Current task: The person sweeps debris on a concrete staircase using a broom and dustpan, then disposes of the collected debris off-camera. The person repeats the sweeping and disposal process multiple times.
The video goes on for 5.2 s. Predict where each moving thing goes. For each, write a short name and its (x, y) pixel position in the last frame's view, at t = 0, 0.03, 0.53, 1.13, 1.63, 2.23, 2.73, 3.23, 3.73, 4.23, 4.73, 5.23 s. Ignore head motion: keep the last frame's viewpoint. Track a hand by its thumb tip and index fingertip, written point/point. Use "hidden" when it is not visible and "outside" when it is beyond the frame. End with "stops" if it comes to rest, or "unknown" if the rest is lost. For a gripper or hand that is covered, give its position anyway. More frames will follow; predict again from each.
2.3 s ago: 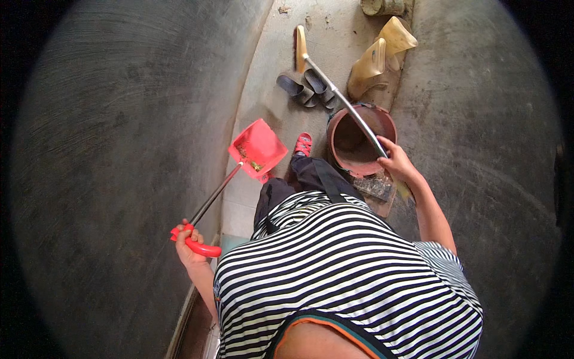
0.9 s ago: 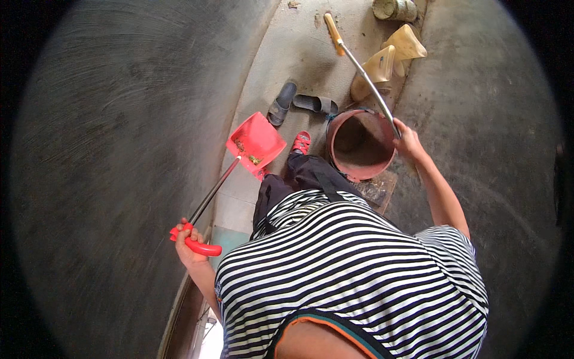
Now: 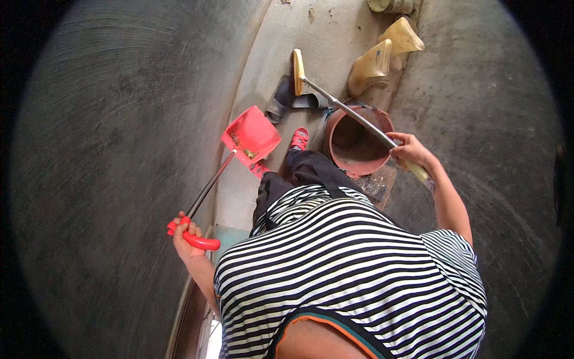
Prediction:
red long-handled dustpan: (247, 141) (247, 141) (247, 138) (254, 129) (258, 130) (257, 127) (285, 87) (333, 16) outside outside outside outside
yellow broom with metal handle: (352, 112) (354, 112) (363, 106) (347, 87) (365, 76) (359, 66) (351, 91) (393, 57) (381, 11) (396, 0) (419, 13) outside
black slide slipper: (310, 101) (310, 101) (310, 101) (334, 63) (332, 56) stops
left hand: (186, 225)/(178, 222) (186, 225)/(178, 223) (184, 222)/(176, 219) (183, 227)/(175, 224) (185, 224)/(177, 221) (180, 234)/(171, 230) (179, 206)/(167, 199) (201, 52)/(191, 44) outside outside outside outside
right hand: (394, 153)/(386, 137) (396, 149)/(388, 133) (412, 155)/(401, 135) (384, 139)/(381, 118) (395, 135)/(392, 114) (385, 115)/(383, 100) (378, 126)/(375, 109) (398, 112)/(401, 107) (381, 32)/(382, 35) (395, 16)/(396, 19) (430, 34)/(427, 35) (422, 17)/(422, 18)

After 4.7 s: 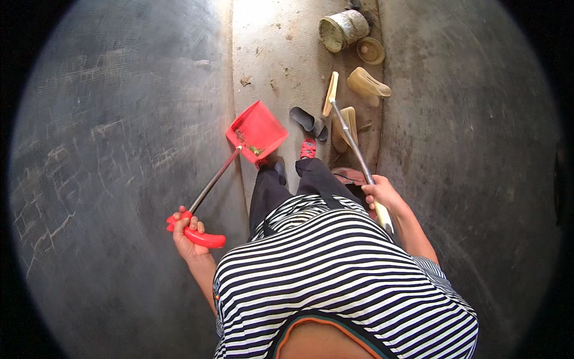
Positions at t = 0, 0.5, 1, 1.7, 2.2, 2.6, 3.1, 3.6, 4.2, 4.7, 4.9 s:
red long-handled dustpan: (252, 136) (254, 142) (252, 142) (246, 147) (246, 147) (244, 149) (241, 159) (236, 171) (233, 167) stops
yellow broom with metal handle: (353, 146) (335, 121) (323, 86) (321, 74) (324, 73) (336, 84) (310, 123) (298, 82) (286, 92) (271, 121) (267, 92)
left hand: (186, 218)/(179, 216) (187, 223)/(180, 221) (189, 231)/(181, 228) (191, 238)/(183, 235) (193, 240)/(185, 238) (194, 237)/(186, 236) (193, 245)/(187, 244) (200, 257)/(195, 257) (197, 257)/(191, 257) stops
right hand: (362, 186)/(361, 183) (354, 163)/(355, 161) (333, 118)/(336, 118) (335, 110)/(337, 106) (340, 109)/(341, 106) (352, 119)/(354, 118) (355, 159)/(350, 151) (336, 118)/(330, 103) (320, 122)/(316, 106) (306, 145)/(300, 131) (288, 118)/(285, 104)

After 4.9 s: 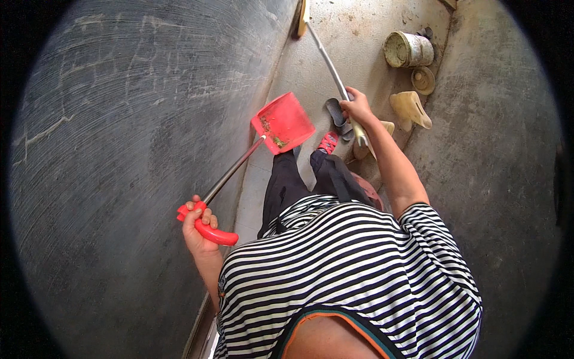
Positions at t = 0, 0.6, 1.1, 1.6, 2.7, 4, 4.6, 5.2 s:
red long-handled dustpan: (277, 127) (276, 126) (272, 132) (283, 127) (323, 84) outside outside outside
yellow broom with metal handle: (333, 71) (353, 111) (354, 88) (350, 65) (390, 95) outside outside outside
left hand: (199, 209)/(192, 206) (200, 211)/(192, 207) (202, 212)/(194, 208) (202, 210)/(194, 206) (209, 147)/(201, 139) outside (289, 29)/(275, 28) (292, 37)/(280, 39)
right hand: (343, 104)/(344, 90) (389, 149)/(385, 133) (368, 139)/(371, 119) (349, 104)/(356, 87) (407, 149)/(408, 132) (445, 36)/(437, 27) (469, 22)/(459, 15) (406, 14)/(395, 11)

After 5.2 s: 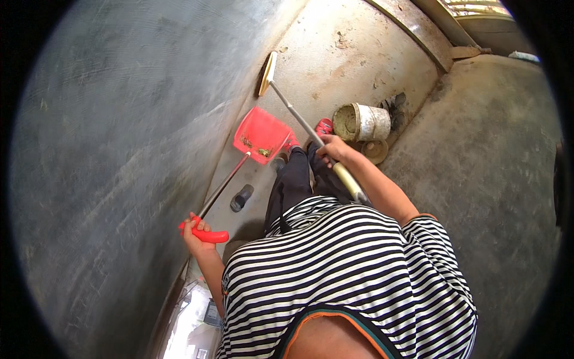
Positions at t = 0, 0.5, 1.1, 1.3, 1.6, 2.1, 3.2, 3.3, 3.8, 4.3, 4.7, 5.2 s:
red long-handled dustpan: (257, 141) (243, 151) (240, 166) (247, 160) (247, 152) (255, 143) (304, 109) (318, 98) (358, 50) (366, 5) outside outside
yellow broom with metal handle: (303, 123) (316, 124) (331, 113) (315, 103) (351, 95) (350, 133) (393, 120) (403, 121) (410, 108) (402, 83) (401, 84) (434, 87)
left hand: (194, 221)/(189, 219) (199, 232)/(194, 232) (201, 236)/(196, 236) (200, 232)/(195, 232) (200, 228)/(194, 227) (195, 222)/(190, 220) (193, 186)/(185, 181) (198, 177)/(189, 171) (231, 71)/(223, 61) outside outside outside
right hand: (320, 151)/(317, 138) (341, 168)/(339, 149) (347, 149)/(347, 129) (332, 126)/(331, 111) (359, 126)/(360, 108) (379, 169)/(374, 147) (406, 168)/(408, 148) (411, 175)/(416, 158) (405, 140)/(407, 139) (393, 109)/(395, 111) (390, 117)/(394, 116) (426, 119)/(432, 116)

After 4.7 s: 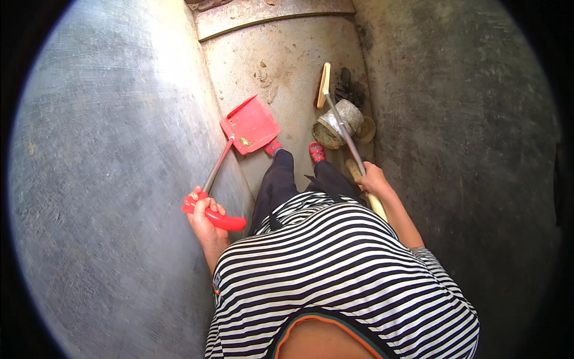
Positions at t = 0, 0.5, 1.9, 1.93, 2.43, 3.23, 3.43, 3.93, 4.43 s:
red long-handled dustpan: (245, 128) (252, 123) (327, 75) (325, 76) (310, 106) (303, 102) (310, 94) (298, 101) (293, 93)
yellow broom with metal handle: (346, 136) (372, 114) (409, 146) (409, 148) (414, 166) (405, 151) (397, 127) (393, 145) (415, 119)
left hand: (207, 199)/(197, 194) (197, 197)/(188, 195) (238, 129)/(226, 127) (236, 131)/(224, 129) (225, 155)/(214, 152) (216, 169)/(206, 168) (215, 162)/(205, 161) (211, 166)/(201, 164) (210, 162)/(200, 162)
right hand: (357, 179)/(360, 170) (383, 157)/(387, 143) (414, 182)/(416, 182) (413, 186)/(415, 185) (417, 207)/(416, 202) (407, 188)/(408, 180) (395, 155)/(398, 152) (396, 181)/(398, 177) (421, 162)/(426, 149)

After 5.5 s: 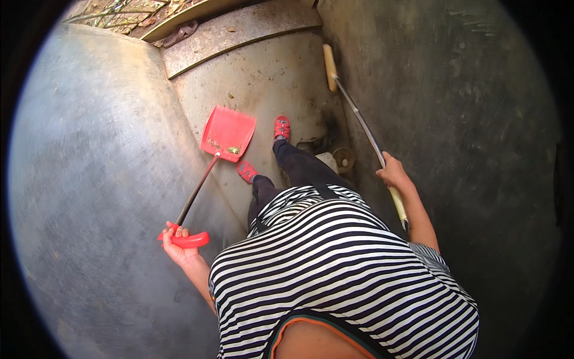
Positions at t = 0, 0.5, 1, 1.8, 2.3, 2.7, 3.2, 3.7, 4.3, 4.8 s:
red long-handled dustpan: (225, 140) (222, 145) (217, 147) (212, 150) (208, 161) (201, 155) (198, 162) (197, 164) (198, 167) (191, 164)
yellow broom with metal handle: (365, 127) (360, 121) (358, 125) (345, 96) (317, 104) (332, 86) (314, 71) (296, 47) (284, 81) (237, 68)
left hand: (171, 228)/(166, 228) (171, 228)/(167, 229) (170, 231)/(165, 231) (174, 238)/(169, 239) (175, 243)/(171, 243) (176, 248)/(171, 248) (175, 255)/(172, 254) (175, 253)/(172, 251) (174, 252)/(170, 253) (176, 255)/(171, 256)
right hand: (380, 169)/(382, 155) (380, 168)/(384, 155) (376, 169)/(377, 159) (355, 122)/(357, 114) (354, 142)/(349, 122) (350, 115)/(352, 105) (320, 97)/(326, 96) (323, 70)/(321, 62) (327, 106)/(317, 91) (253, 89)/(256, 79)

